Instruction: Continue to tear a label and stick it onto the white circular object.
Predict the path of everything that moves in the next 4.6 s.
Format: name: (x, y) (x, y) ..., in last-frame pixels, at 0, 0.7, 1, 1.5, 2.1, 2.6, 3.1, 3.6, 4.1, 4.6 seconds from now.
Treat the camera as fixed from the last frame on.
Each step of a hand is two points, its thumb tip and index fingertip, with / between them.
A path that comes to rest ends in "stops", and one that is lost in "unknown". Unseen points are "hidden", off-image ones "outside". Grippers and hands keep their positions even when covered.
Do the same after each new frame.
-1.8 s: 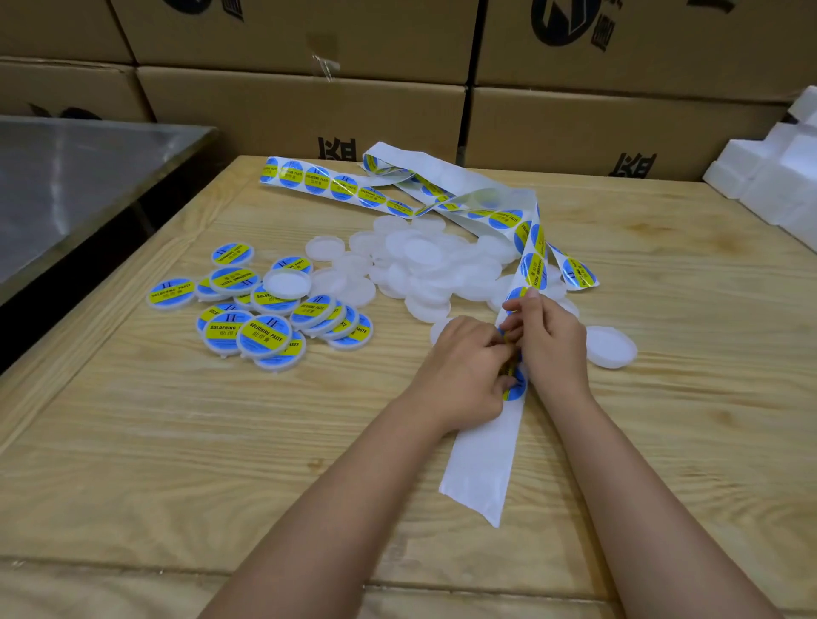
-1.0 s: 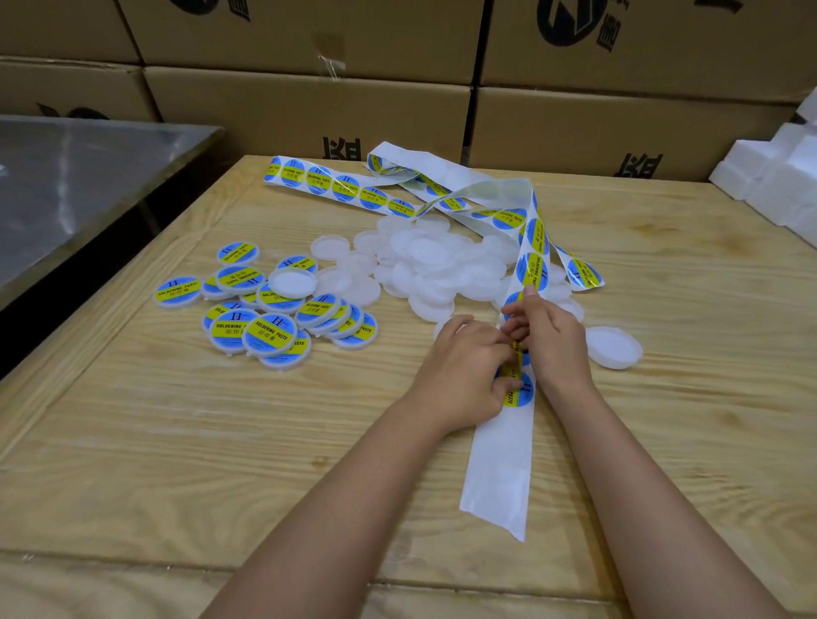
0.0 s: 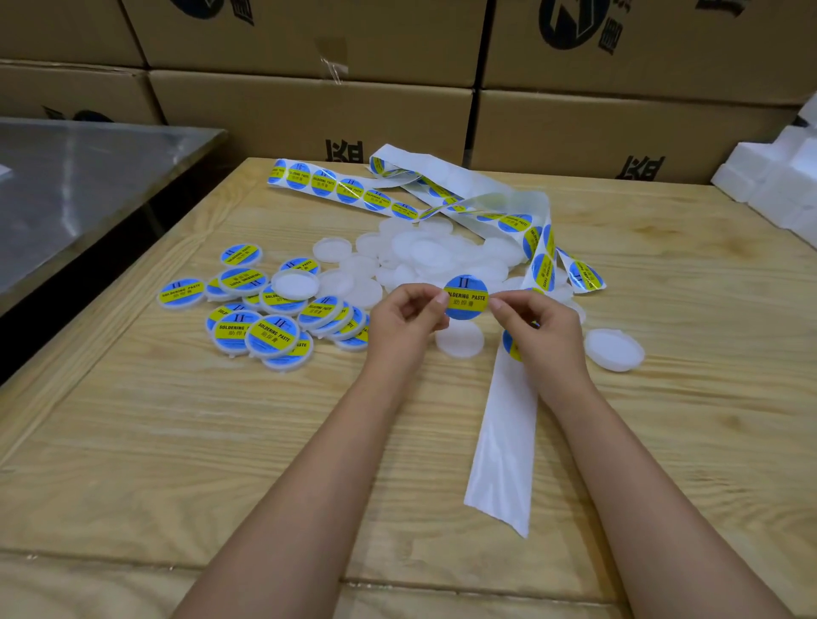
white round plastic lid: (460, 338) (465, 338) (466, 336) (478, 311) (471, 315) (472, 318) (473, 321) (474, 320) (478, 328) (471, 309)
round blue and yellow label: (466, 297) (490, 291) (493, 283) (504, 266) (480, 304) (474, 315) (473, 321) (474, 320) (478, 328) (471, 307)
left hand: (440, 296)/(440, 295) (495, 351)/(448, 292) (474, 349)/(461, 305) (464, 322)/(448, 270) (446, 307)/(464, 300) (450, 309)/(466, 303) (455, 312)/(466, 313) (458, 314)/(467, 312) (460, 321)/(477, 311) (444, 301)/(458, 300)
right hand: (492, 300)/(490, 299) (509, 295)/(508, 304) (509, 295)/(511, 295) (497, 304)/(516, 282) (502, 288)/(498, 304) (493, 294)/(492, 313) (488, 301)/(492, 316) (490, 303)/(501, 303) (485, 298)/(502, 321) (459, 317)/(481, 302)

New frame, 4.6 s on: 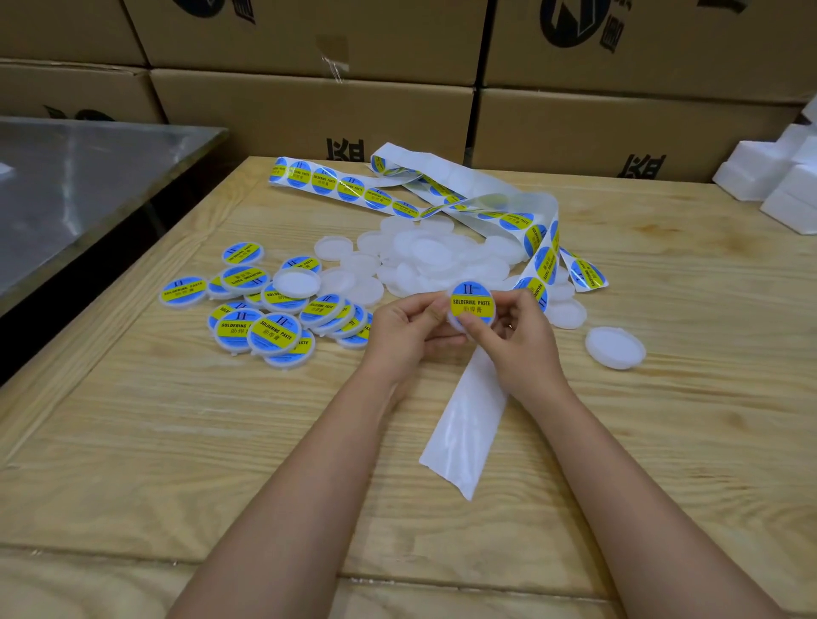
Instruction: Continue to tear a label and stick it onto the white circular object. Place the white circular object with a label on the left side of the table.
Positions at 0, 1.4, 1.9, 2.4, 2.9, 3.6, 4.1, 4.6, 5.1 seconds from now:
long strip of label backing paper: (544, 265) (535, 268) (528, 282) (516, 273) (506, 269) (507, 269) (503, 268) (507, 269) (513, 268)
white round plastic lid: (472, 306) (305, 289) stops
round blue and yellow label: (472, 305) (306, 289) stops
round blue and yellow label: hidden (499, 339) (495, 355) (507, 375) (505, 376) (506, 381) (514, 385) (510, 378) (468, 309)
left hand: (445, 299)/(460, 298) (276, 281)/(273, 262) (456, 329)/(463, 324) (494, 365)/(490, 351) (503, 354)/(502, 339) (496, 360)/(495, 356) (514, 375)/(508, 353) (498, 363)/(500, 356) (450, 317)/(444, 312)
right hand: (460, 315)/(483, 300) (521, 319)/(515, 305) (524, 326)/(502, 331) (530, 319)/(504, 316) (520, 322)/(496, 315) (520, 322)/(495, 316) (519, 322)/(495, 317) (520, 321)/(495, 316) (519, 317)/(504, 312)

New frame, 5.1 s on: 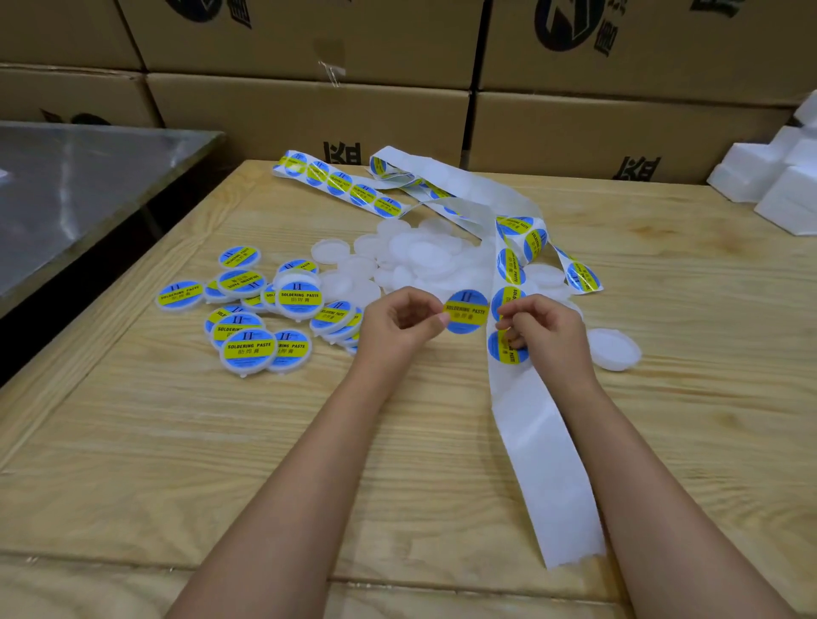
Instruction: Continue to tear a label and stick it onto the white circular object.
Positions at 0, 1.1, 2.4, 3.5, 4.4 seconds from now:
white round plastic lid: hidden (435, 311) (468, 306) (463, 311) (466, 305)
round blue and yellow label: (465, 311) (468, 291) (509, 243) (466, 307) (468, 304)
left hand: (446, 320)/(441, 315) (417, 325)/(420, 321) (448, 308)/(463, 309) (444, 309)/(457, 310) (453, 307)/(467, 310)
right hand: (515, 319)/(500, 315) (486, 302)/(485, 309) (496, 285)/(509, 269) (484, 301)/(487, 320) (487, 299)/(519, 262)

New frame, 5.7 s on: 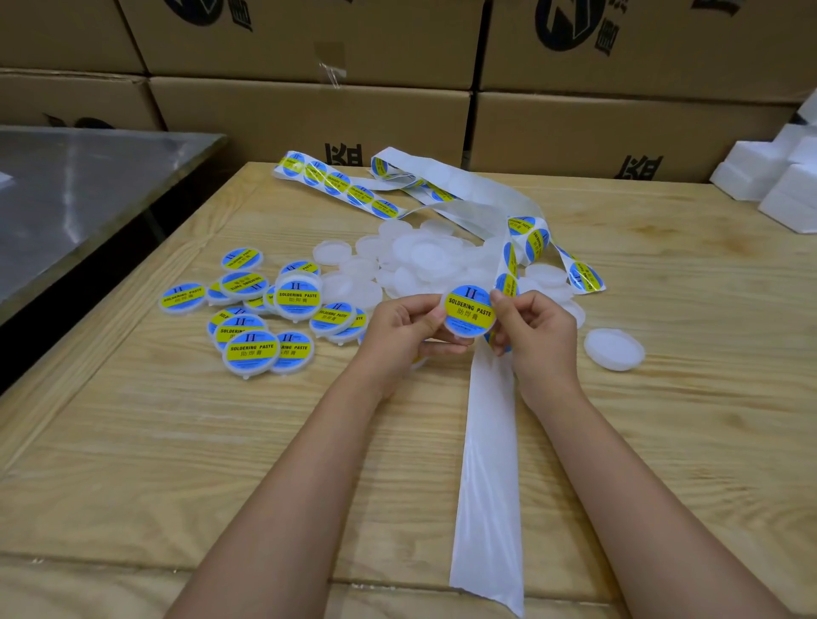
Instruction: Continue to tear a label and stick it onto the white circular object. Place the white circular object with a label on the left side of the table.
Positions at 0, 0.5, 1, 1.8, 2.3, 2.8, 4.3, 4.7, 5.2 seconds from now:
long strip of label backing paper: (507, 268) (505, 273) (505, 272) (485, 285) (484, 291) (488, 292) (486, 282) stops
white round plastic lid: (468, 311) (381, 260) (329, 292) stops
white round plastic lid: hidden (439, 305) (439, 305) (439, 305) (439, 305) (439, 305) (441, 320) (440, 320) (469, 314)
round blue and yellow label: (468, 311) (383, 260) hidden hidden hidden hidden hidden hidden hidden
round blue and yellow label: (498, 333) (498, 333) (498, 333) (496, 371) (495, 371) (497, 366) (488, 285) (487, 285) (504, 251)
left hand: (444, 308)/(464, 303) (363, 262)/(376, 263) (309, 321)/(315, 302) (494, 356)/(477, 345) (493, 353)/(487, 339) (476, 358)/(481, 356) (446, 317)/(421, 319) (460, 325)/(426, 305) (485, 330)/(462, 291)
right hand: (493, 292)/(498, 314) (517, 297)/(507, 290) (491, 314)/(488, 297) (509, 295)/(494, 318) (514, 289)/(481, 308) (517, 284)/(472, 316) (503, 296)/(500, 308) (502, 296)/(501, 302) (486, 304)/(502, 276)

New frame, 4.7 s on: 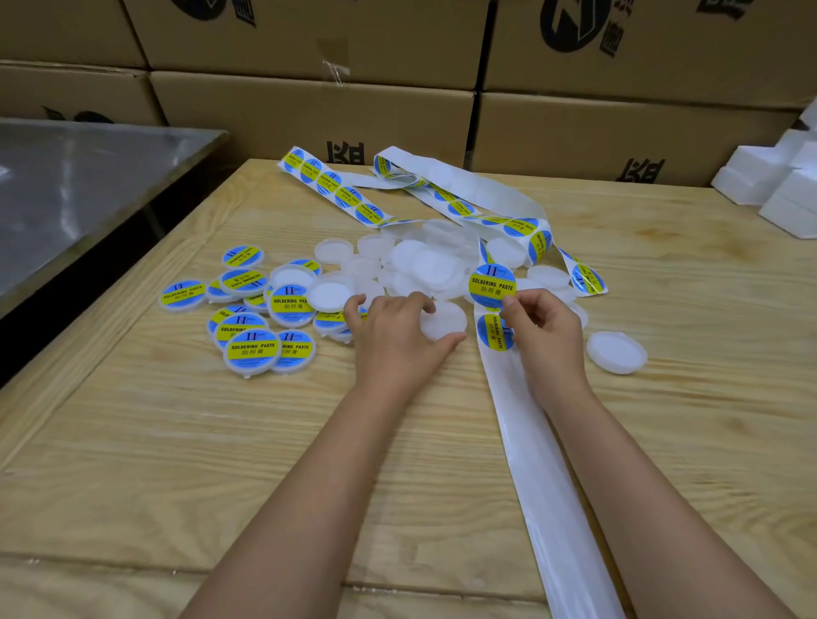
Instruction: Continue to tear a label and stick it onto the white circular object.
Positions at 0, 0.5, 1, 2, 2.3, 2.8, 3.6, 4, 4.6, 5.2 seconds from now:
long strip of label backing paper: (494, 324) (494, 324) (494, 324) (494, 324) (494, 324) (494, 324) (494, 324) (494, 324) (494, 324) (489, 286)
white round plastic lid: (443, 320) (472, 315) (484, 330) (468, 310) (468, 310) (474, 311) (480, 306) (489, 322) (470, 305) (432, 295)
round blue and yellow label: (492, 286) (509, 253) (513, 243) (472, 304) (471, 306) (475, 311) (481, 306) (489, 322) (471, 304) (433, 295)
left hand: (463, 326)/(429, 306) (488, 331)/(466, 291) (462, 324)/(470, 317) (449, 311)/(449, 307) (452, 312)/(452, 311) (457, 319)/(453, 315) (465, 317)/(462, 307) (470, 330)/(469, 317) (444, 311)/(450, 298) (405, 288)/(416, 279)
right hand: (506, 297)/(505, 304) (489, 306)/(506, 277) (492, 298)/(510, 265) (487, 299)/(488, 319) (484, 300)/(486, 321) (484, 305)/(490, 326) (494, 296)/(497, 295) (497, 293)/(509, 324) (463, 312)/(482, 305) (497, 296)/(484, 308)

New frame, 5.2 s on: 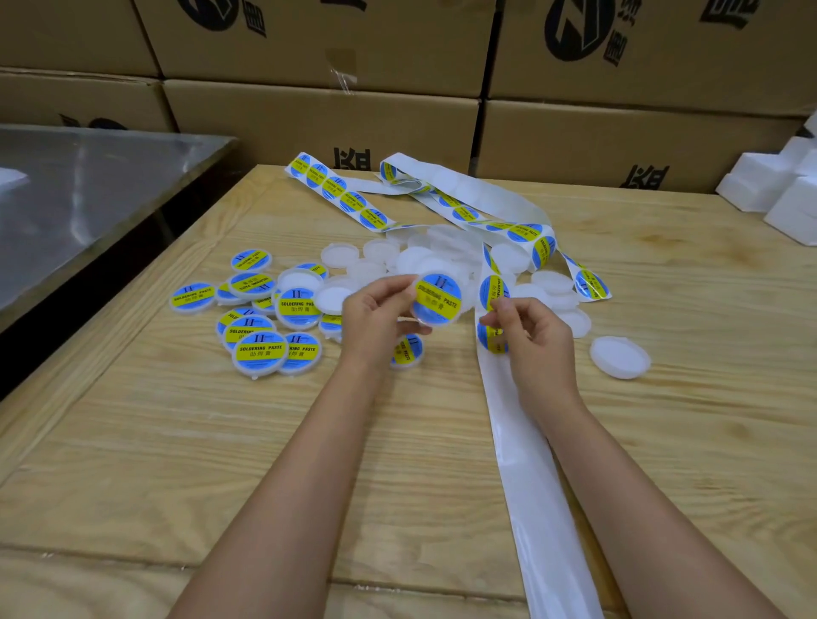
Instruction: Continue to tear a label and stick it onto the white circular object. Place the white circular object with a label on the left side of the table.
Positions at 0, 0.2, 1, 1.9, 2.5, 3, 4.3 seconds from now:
long strip of label backing paper: (493, 291) (494, 292) (489, 305) (487, 293) (487, 298) (494, 298) (497, 330)
white round plastic lid: (437, 299) (342, 281) hidden (294, 320) stops
round blue and yellow label: (438, 299) (343, 280) hidden (294, 320) stops
round blue and yellow label: (492, 334) (492, 334) (492, 334) (488, 368) (489, 367) (495, 349) (487, 294)
left hand: (410, 292)/(421, 283) (318, 271)/(321, 253) (289, 296)/(282, 275) (486, 360)/(490, 349) (494, 366)/(491, 343) (474, 345)/(475, 340) (459, 328)/(461, 309)
right hand: (500, 300)/(488, 313) (489, 319)/(482, 305) (494, 348)/(480, 316) (515, 335)/(488, 309) (514, 300)/(485, 319) (533, 290)/(490, 320) (506, 303)/(506, 307)

